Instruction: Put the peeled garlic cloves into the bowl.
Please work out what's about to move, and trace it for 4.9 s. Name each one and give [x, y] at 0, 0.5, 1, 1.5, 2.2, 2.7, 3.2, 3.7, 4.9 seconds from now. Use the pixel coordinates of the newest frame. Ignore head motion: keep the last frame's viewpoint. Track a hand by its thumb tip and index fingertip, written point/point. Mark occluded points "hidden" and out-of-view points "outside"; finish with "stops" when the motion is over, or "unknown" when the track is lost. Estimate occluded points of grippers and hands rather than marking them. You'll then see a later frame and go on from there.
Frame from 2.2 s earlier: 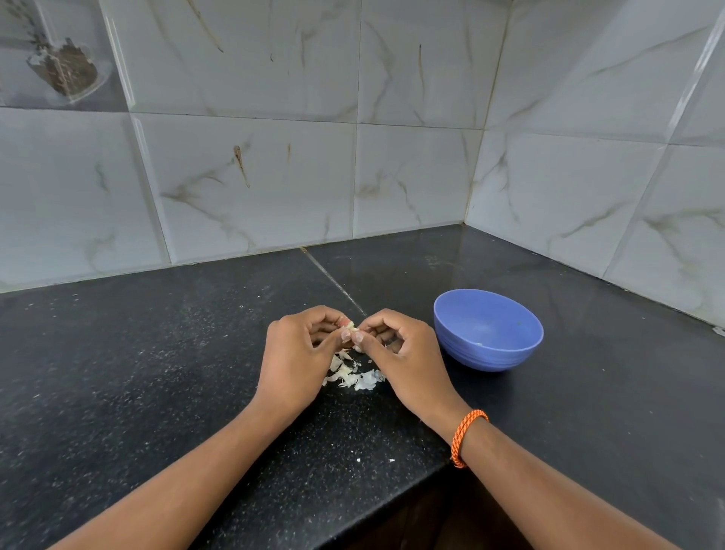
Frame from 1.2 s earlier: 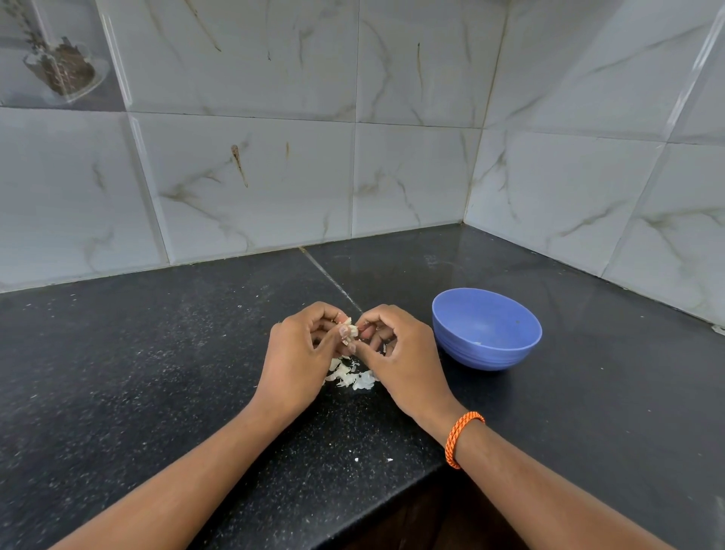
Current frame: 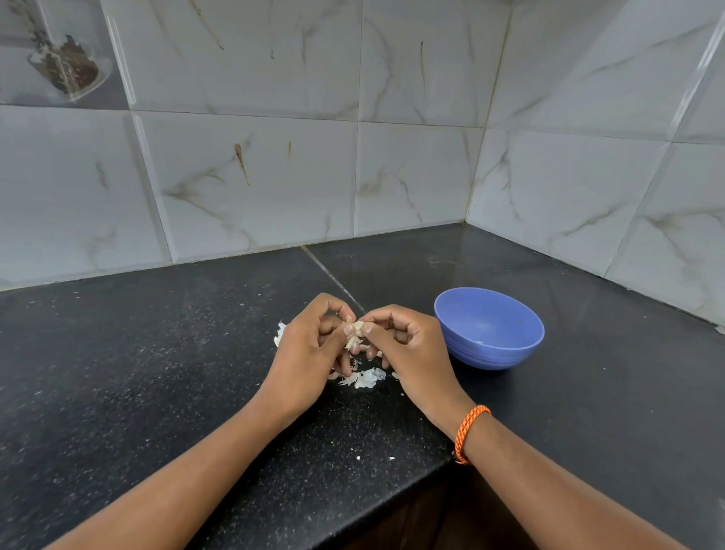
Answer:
left hand: [348, 323]/[350, 323] [347, 324]/[347, 321] [353, 322]/[350, 320] [341, 314]/[337, 318] [338, 322]/[334, 320] [329, 315]/[340, 314] [323, 324]/[337, 318] [322, 321]/[331, 321] [301, 322]/[318, 314]
right hand: [368, 327]/[361, 327] [364, 327]/[362, 327] [359, 330]/[361, 326] [364, 330]/[372, 329] [367, 335]/[360, 331] [369, 320]/[359, 306] [369, 339]/[351, 312] [358, 339]/[350, 309] [347, 351]/[342, 343]

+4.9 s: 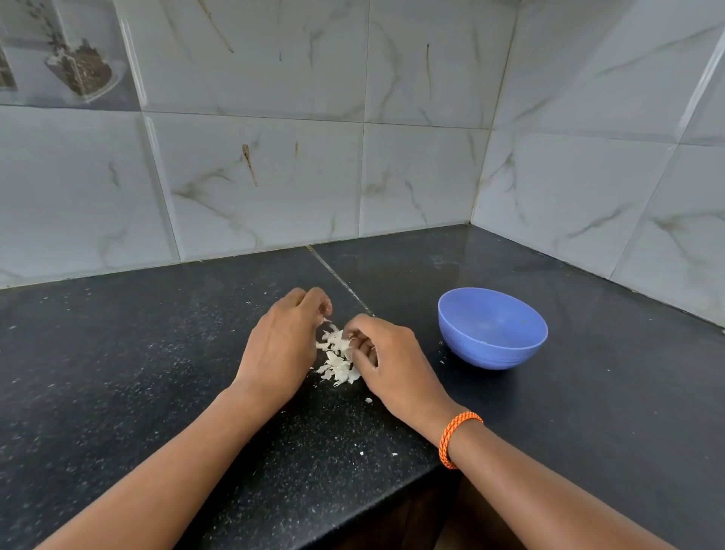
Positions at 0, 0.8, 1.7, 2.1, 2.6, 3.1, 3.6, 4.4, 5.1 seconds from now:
left hand: [306, 320]/[323, 312] [354, 333]/[352, 310] [343, 324]/[351, 324] [340, 319]/[351, 316] [335, 317]/[347, 312] [374, 348]/[367, 336] [363, 334]/[360, 335] [357, 328]/[364, 334] [352, 326]/[361, 325]
right hand: [352, 349]/[346, 341] [368, 334]/[371, 323] [378, 343]/[368, 344] [397, 313]/[388, 323] [382, 338]/[373, 346] [380, 329]/[373, 330] [373, 334]/[369, 325] [376, 328]/[369, 325] [367, 332]/[368, 330]

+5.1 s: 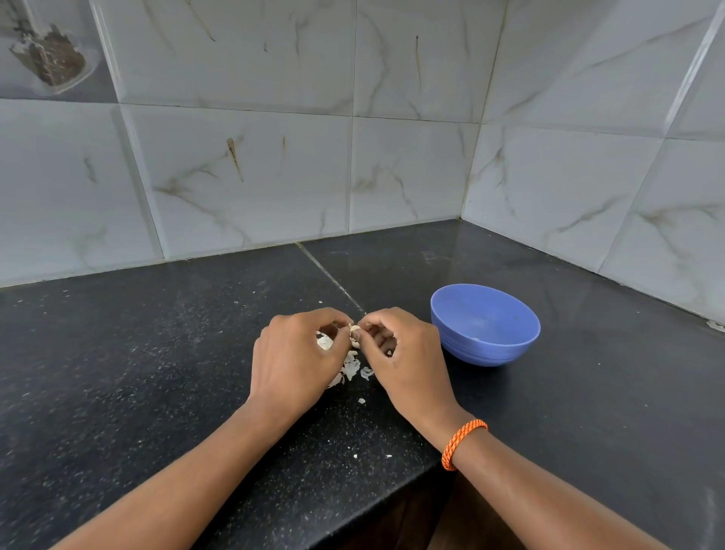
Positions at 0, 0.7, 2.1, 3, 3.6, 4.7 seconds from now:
right hand: [359, 331]/[360, 329] [355, 333]/[356, 330] [360, 326]/[360, 324] [363, 329]/[360, 321] [368, 322]/[364, 307] [363, 321]/[359, 320]

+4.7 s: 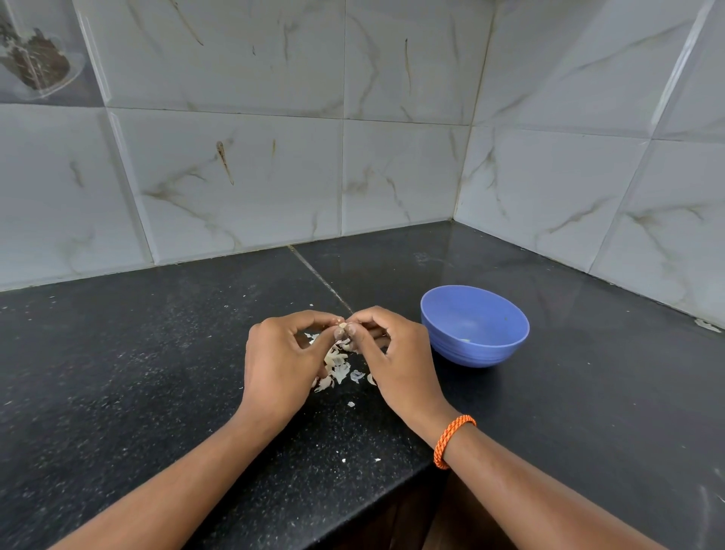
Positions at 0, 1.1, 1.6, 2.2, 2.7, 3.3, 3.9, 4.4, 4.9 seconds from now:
left hand: [339, 323]/[341, 321] [351, 332]/[356, 330] [347, 328]/[360, 344] [348, 326]/[362, 343] [341, 319]/[356, 329] [338, 323]/[342, 322] [343, 330]/[337, 330] [323, 323]/[337, 320] [321, 324]/[335, 319]
right hand: [352, 324]/[348, 323] [355, 335]/[360, 346] [352, 333]/[353, 344] [351, 329]/[356, 345] [360, 327]/[354, 339] [366, 329]/[350, 316] [350, 333]/[343, 315] [354, 344]/[351, 344] [356, 343]/[350, 345]

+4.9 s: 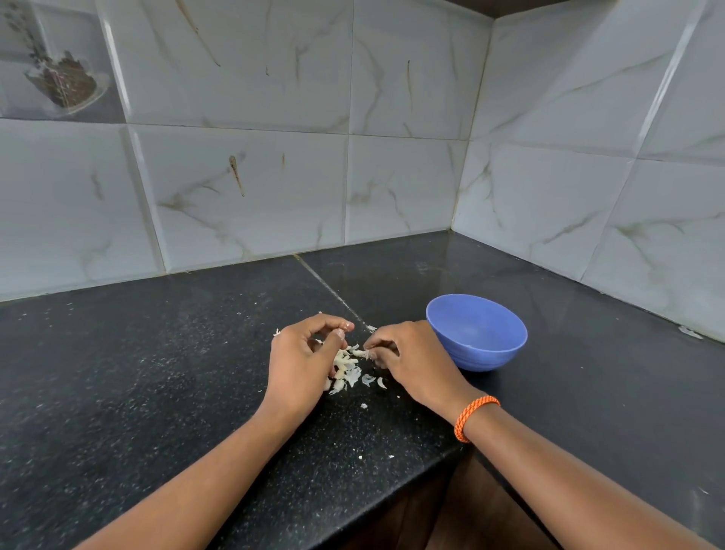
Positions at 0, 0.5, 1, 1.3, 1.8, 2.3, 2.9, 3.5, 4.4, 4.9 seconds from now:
garlic clove: hidden hidden [368, 348] [363, 345] [359, 344] [355, 346] [359, 338] stops
left hand: [335, 330]/[349, 326] [334, 331]/[349, 324] [371, 352]/[361, 346] [367, 349]/[360, 349] [353, 343]/[356, 346] [351, 345]/[351, 352] [353, 339]/[356, 345] [350, 340]/[354, 345] [354, 339]/[358, 343] [348, 336]/[354, 340]
right hand: [367, 348]/[362, 350] [380, 339]/[370, 347] [379, 343]/[370, 337] [371, 346]/[362, 332] [366, 344]/[362, 335] [361, 348]/[356, 339] [371, 338]/[364, 326] [370, 337]/[365, 308] [372, 334]/[380, 301] [374, 337]/[366, 307]

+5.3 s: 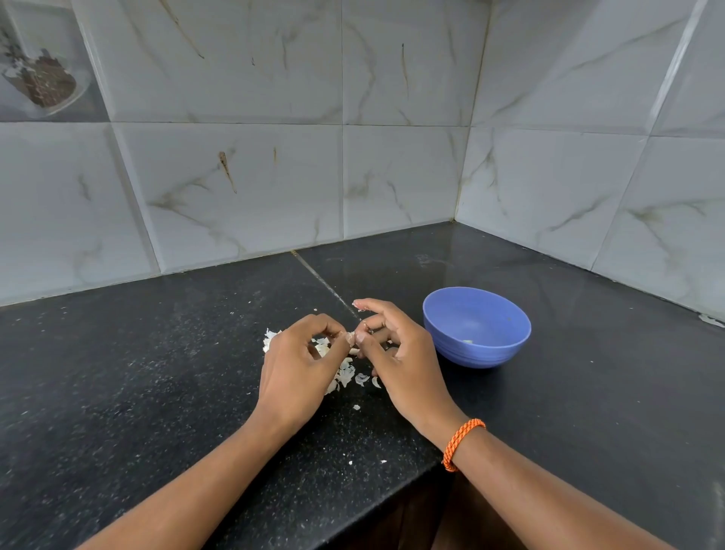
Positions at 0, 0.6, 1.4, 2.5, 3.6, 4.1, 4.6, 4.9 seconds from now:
left hand: [348, 331]/[349, 343] [341, 329]/[346, 340] [342, 325]/[345, 340] [354, 333]/[353, 338] [348, 342]/[343, 342] [355, 344]/[343, 348] stops
right hand: [363, 333]/[357, 304] [371, 327]/[370, 298] [380, 327]/[368, 300] [365, 332]/[370, 295] [367, 341]/[364, 302] [361, 337]/[357, 303] stops

